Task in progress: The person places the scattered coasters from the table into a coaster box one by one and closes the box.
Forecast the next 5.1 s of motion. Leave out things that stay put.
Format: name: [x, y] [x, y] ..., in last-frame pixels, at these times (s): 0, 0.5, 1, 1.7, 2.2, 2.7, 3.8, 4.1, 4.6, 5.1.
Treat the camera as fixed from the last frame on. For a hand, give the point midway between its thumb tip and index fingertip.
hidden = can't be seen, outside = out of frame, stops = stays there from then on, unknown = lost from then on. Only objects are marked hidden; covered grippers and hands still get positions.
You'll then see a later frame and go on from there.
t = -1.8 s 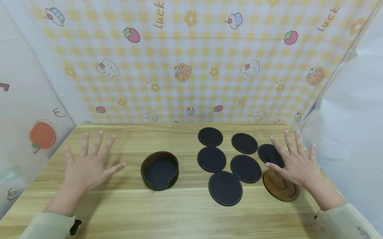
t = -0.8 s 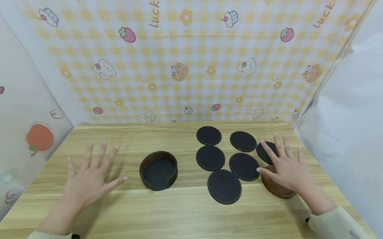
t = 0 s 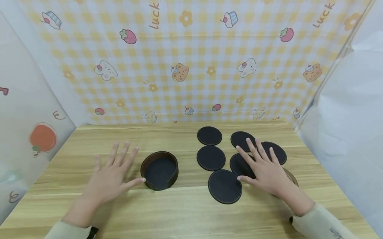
round black coaster: [225, 187] [225, 187] [225, 187] [225, 187] [225, 188] [225, 189] [215, 185] [209, 183] [196, 180] [184, 177]
left hand: [138, 164] [148, 166] [151, 168] stops
right hand: [236, 164] [226, 172] [218, 180] [217, 189] [218, 192] [221, 196] [210, 190] [204, 188] [191, 186] [178, 183]

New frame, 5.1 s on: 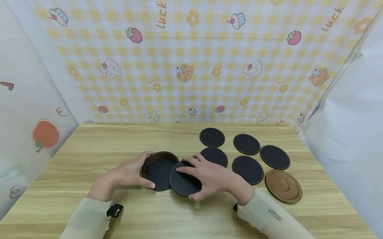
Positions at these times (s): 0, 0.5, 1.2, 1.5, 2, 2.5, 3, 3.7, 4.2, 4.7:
round black coaster: [186, 179] [174, 173] [162, 168] [161, 168] [159, 168] [161, 174] stops
right hand: [180, 184] [168, 178] [156, 173] [155, 172] [154, 172] [153, 172] [171, 167] [198, 162] [206, 163] [205, 166]

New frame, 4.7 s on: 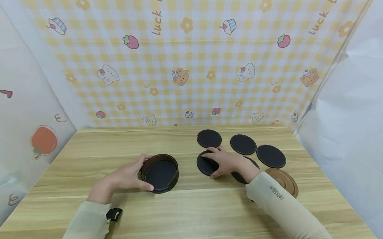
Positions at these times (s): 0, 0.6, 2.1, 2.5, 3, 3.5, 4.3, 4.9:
round black coaster: [211, 163] [211, 165] [199, 165] [194, 167] [184, 169] [171, 169] [157, 169] [157, 170]
right hand: [203, 167] [204, 168] [194, 169] [189, 172] [178, 174] [166, 174] [152, 173] [151, 174]

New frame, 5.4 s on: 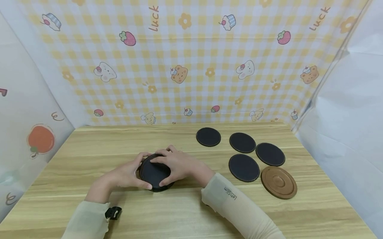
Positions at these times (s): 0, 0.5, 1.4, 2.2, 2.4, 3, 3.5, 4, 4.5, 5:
right hand: [151, 174] [159, 173] [185, 167] [220, 164] [228, 164] [234, 167] [236, 171] [237, 171] [236, 171] [230, 169]

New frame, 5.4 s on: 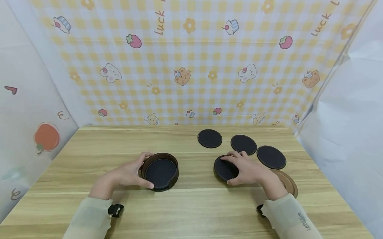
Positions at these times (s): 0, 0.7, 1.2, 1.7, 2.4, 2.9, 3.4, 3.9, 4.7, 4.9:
round black coaster: [229, 168] [213, 167] [198, 166] [184, 164] [167, 165] [160, 166] [157, 169] [160, 173] stops
right hand: [222, 171] [206, 170] [192, 170] [178, 168] [160, 169] [153, 171] [150, 173] [152, 173] [171, 161] [177, 159]

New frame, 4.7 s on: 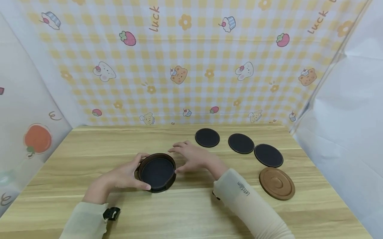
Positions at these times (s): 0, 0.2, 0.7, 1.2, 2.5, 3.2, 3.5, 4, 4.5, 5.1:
round black coaster: [207, 137] [207, 137] [207, 137] [207, 137] [207, 138] [209, 140] [209, 142] [207, 144] [202, 148] [192, 149]
right hand: [169, 162] [174, 159] [185, 153] [195, 144] [203, 140] [206, 142] [206, 143] [205, 146] [200, 150] [190, 152]

